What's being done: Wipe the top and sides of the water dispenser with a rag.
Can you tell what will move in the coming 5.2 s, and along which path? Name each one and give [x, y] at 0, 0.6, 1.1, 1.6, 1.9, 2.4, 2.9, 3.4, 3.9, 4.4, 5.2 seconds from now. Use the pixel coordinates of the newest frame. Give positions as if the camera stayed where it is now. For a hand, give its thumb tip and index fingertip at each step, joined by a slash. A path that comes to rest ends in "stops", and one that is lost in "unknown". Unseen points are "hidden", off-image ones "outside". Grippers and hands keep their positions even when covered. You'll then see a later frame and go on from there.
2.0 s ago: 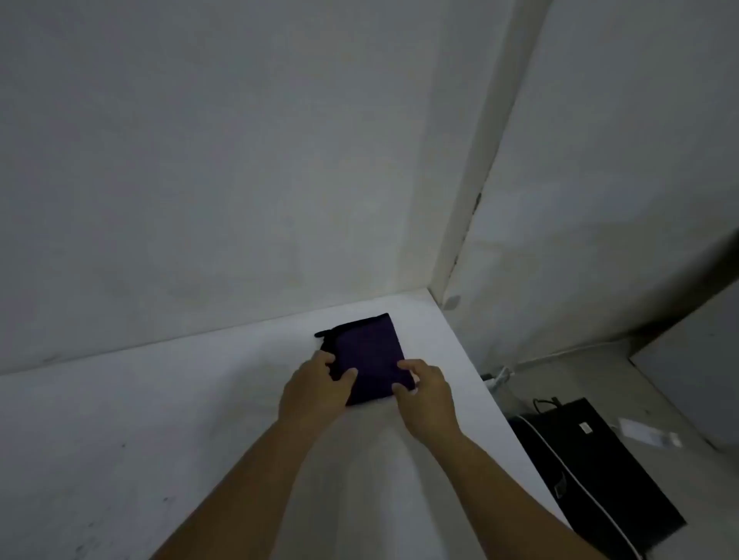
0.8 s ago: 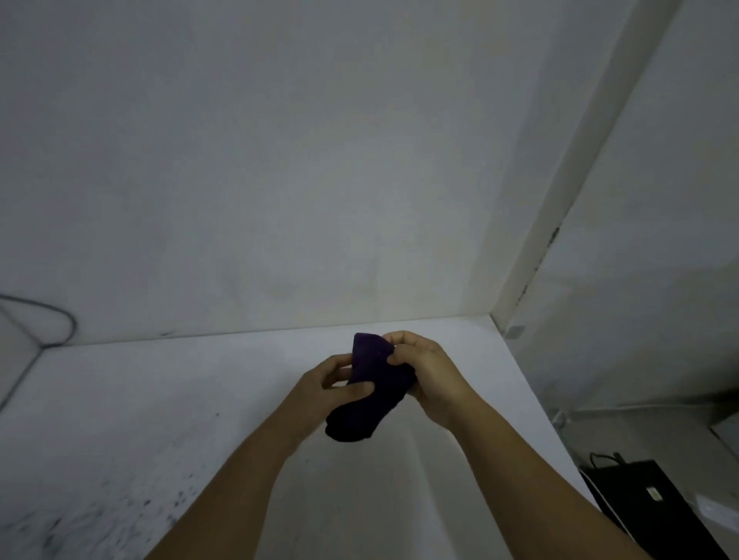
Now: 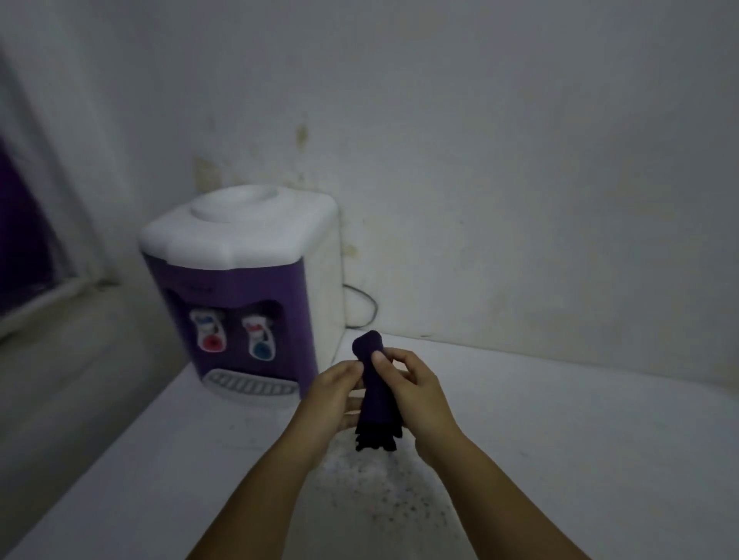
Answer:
dark purple rag: [376, 393] [271, 239] [283, 223] [233, 215] [251, 210] [231, 219] [281, 208] [302, 205] [315, 200] [295, 214] [234, 215]
left hand: [360, 361]/[379, 365] [219, 246]/[226, 236] [198, 214]/[207, 199] [208, 205]/[222, 204] [202, 202]/[221, 203] [202, 185]/[226, 201] [216, 196]/[223, 206] [221, 199]/[228, 207] [221, 195]/[238, 203] [214, 196]/[229, 198] [194, 197]/[214, 190]
right hand: [374, 353]/[374, 350] [267, 217]/[263, 199] [273, 205]/[280, 207] [221, 221]/[229, 217] [238, 210]/[246, 209] [221, 230]/[227, 223] [273, 199]/[276, 195] [295, 193]/[297, 193] [306, 189]/[306, 190] [280, 205]/[289, 205] [220, 214]/[231, 215]

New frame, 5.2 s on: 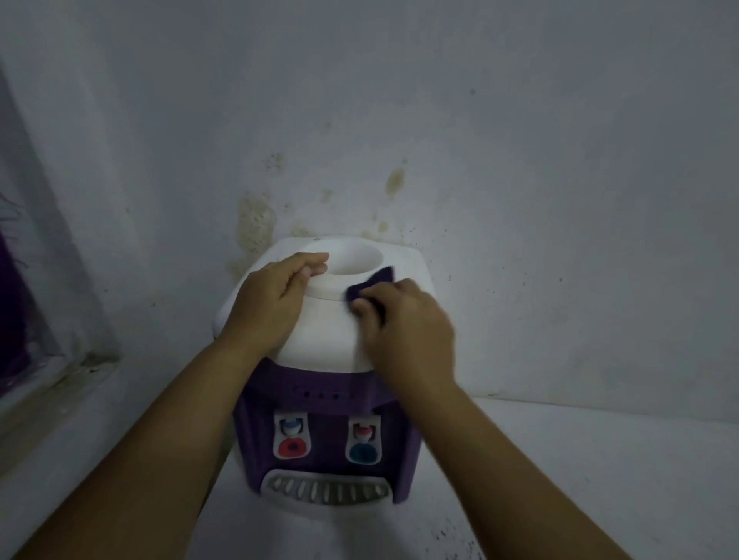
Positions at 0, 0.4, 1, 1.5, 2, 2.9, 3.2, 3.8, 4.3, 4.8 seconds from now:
dark purple rag: [372, 294] [381, 304] [428, 344] [388, 299] [347, 306] [442, 300] [419, 281] [426, 276] [345, 280] [317, 305]
left hand: [306, 268]/[326, 256] [298, 275]/[313, 271] [292, 274]/[312, 270] [290, 274]/[311, 270] [292, 273]/[311, 269] [356, 262]/[350, 278] [360, 261]/[348, 278] [361, 261]/[352, 277] [339, 231]/[323, 202] [322, 316]/[313, 283]
right hand: [358, 295]/[361, 292] [368, 310]/[374, 306] [418, 355]/[425, 336] [381, 294]/[383, 291] [337, 315]/[344, 311] [431, 284]/[428, 278] [408, 273]/[406, 268] [416, 269]/[412, 268] [380, 245]/[375, 219] [392, 286]/[381, 274]

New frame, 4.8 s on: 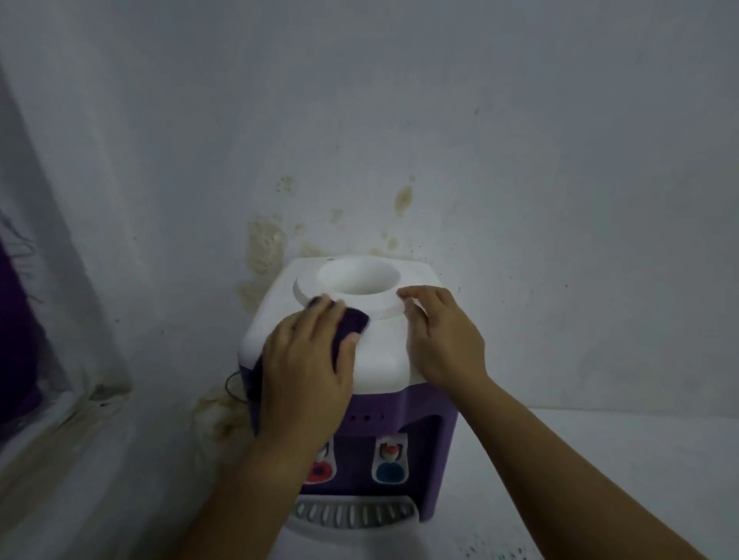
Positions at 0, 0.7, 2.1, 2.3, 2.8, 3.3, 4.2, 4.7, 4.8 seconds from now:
dark purple rag: [344, 326] [378, 327] [290, 305] [295, 319] [285, 291] [303, 261] [319, 310] [360, 326] [347, 331]
left hand: [351, 336]/[338, 304] [378, 335]/[371, 310] [296, 298]/[292, 283] [297, 317]/[294, 296] [292, 279]/[301, 275] [313, 248]/[316, 250] [323, 302]/[321, 295] [286, 273]/[299, 261] [277, 289]/[289, 282]
right hand: [414, 302]/[401, 291] [438, 308]/[420, 295] [346, 302]/[344, 287] [345, 290]/[351, 297] [347, 289]/[351, 299] [347, 288]/[350, 300] [374, 277]/[363, 277] [394, 271]/[390, 270] [348, 279]/[378, 285]

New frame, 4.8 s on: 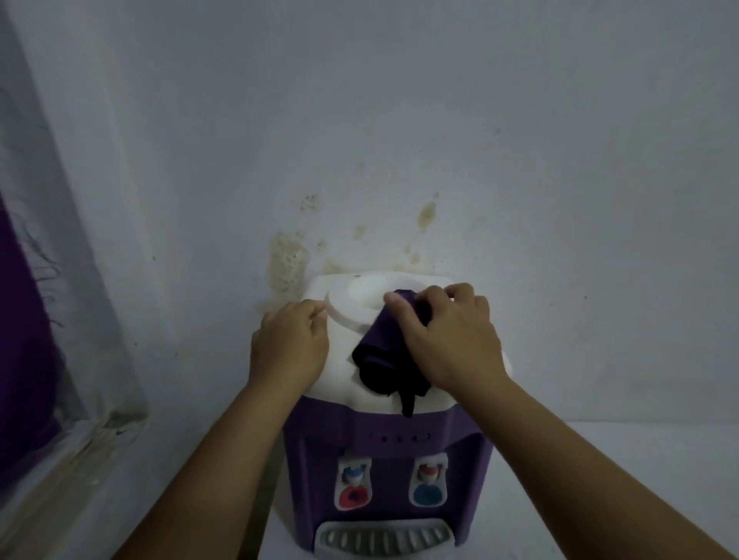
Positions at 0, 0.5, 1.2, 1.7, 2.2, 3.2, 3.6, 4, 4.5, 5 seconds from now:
dark purple rag: [389, 350] [396, 327] [421, 298] [374, 338] [444, 357] [461, 445] [448, 416] [450, 366] [430, 345] [425, 362]
left hand: [313, 308]/[322, 300] [307, 301]/[322, 294] [313, 299]/[324, 293] [323, 301]/[331, 292] [332, 296]/[333, 299] [372, 329]/[374, 330] [373, 329]/[374, 331] [346, 323]/[371, 319] [326, 325]/[355, 310] [337, 326]/[354, 313]
right hand: [393, 297]/[416, 302] [382, 306]/[359, 295] [409, 286]/[399, 276] [369, 309]/[341, 296] [439, 342]/[443, 334] [463, 452]/[466, 437] [449, 436]/[446, 413] [448, 349]/[441, 335] [429, 323]/[422, 318] [424, 357]/[422, 349]

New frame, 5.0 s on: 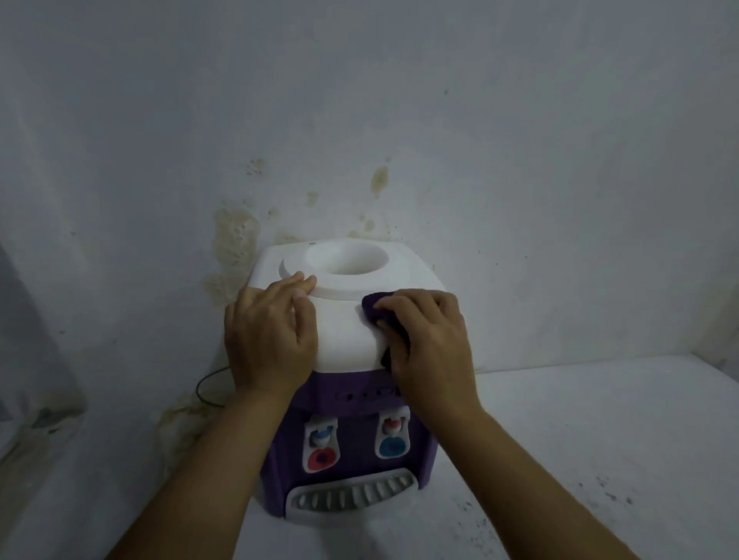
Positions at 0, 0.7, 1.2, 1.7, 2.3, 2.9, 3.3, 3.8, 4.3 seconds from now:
dark purple rag: [386, 320] [444, 392] [438, 427] [455, 396] [428, 481] [440, 401] [405, 432] [358, 456] [273, 424]
left hand: [296, 290]/[313, 278] [387, 300]/[377, 299] [394, 302]/[379, 294] [390, 297]/[376, 294] [390, 299]/[376, 296] [389, 299]/[379, 296] [399, 306]/[383, 297] [342, 433]/[306, 404] [265, 387]/[248, 384]
right hand: [385, 315]/[382, 308] [446, 393]/[447, 378] [449, 413]/[448, 409] [467, 375]/[462, 368] [453, 439]/[449, 418] [453, 378]/[464, 353] [404, 413]/[403, 396] [366, 399]/[357, 395] [348, 354]/[344, 324]

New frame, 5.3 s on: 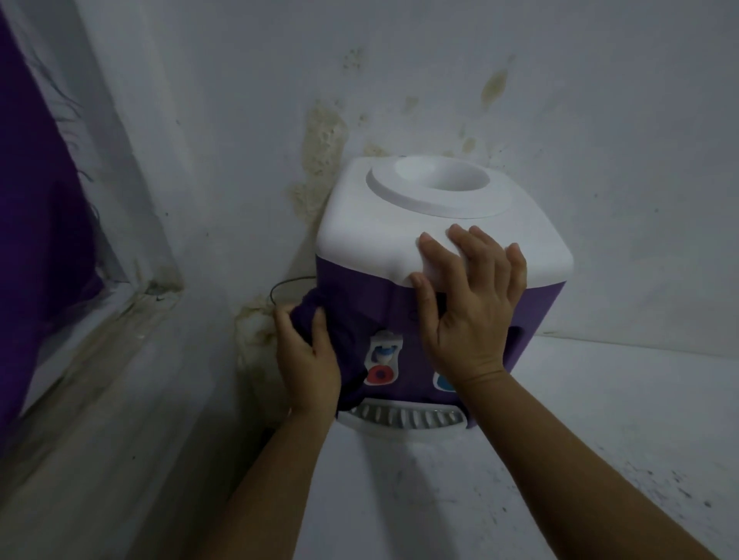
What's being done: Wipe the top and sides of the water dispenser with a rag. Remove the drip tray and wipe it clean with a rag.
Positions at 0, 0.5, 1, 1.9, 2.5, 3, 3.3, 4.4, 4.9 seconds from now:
dark purple rag: [330, 341] [333, 398] [343, 437] [489, 379] [485, 334] [462, 328] [418, 358] [457, 470] [458, 479]
left hand: [319, 307]/[313, 305] [315, 367]/[310, 359] [324, 396]/[313, 391] [416, 348]/[407, 335] [407, 280]/[416, 251] [371, 284]/[390, 244] [373, 292]/[388, 252] [360, 412]/[344, 415] [356, 418]/[345, 417]
right hand: [422, 266]/[433, 236] [423, 267]/[433, 236] [423, 268]/[433, 236] [512, 352]/[523, 341] [474, 327]/[485, 316] [451, 331]/[463, 319] [415, 364]/[416, 358] [452, 413]/[454, 432] [455, 423]/[456, 434]

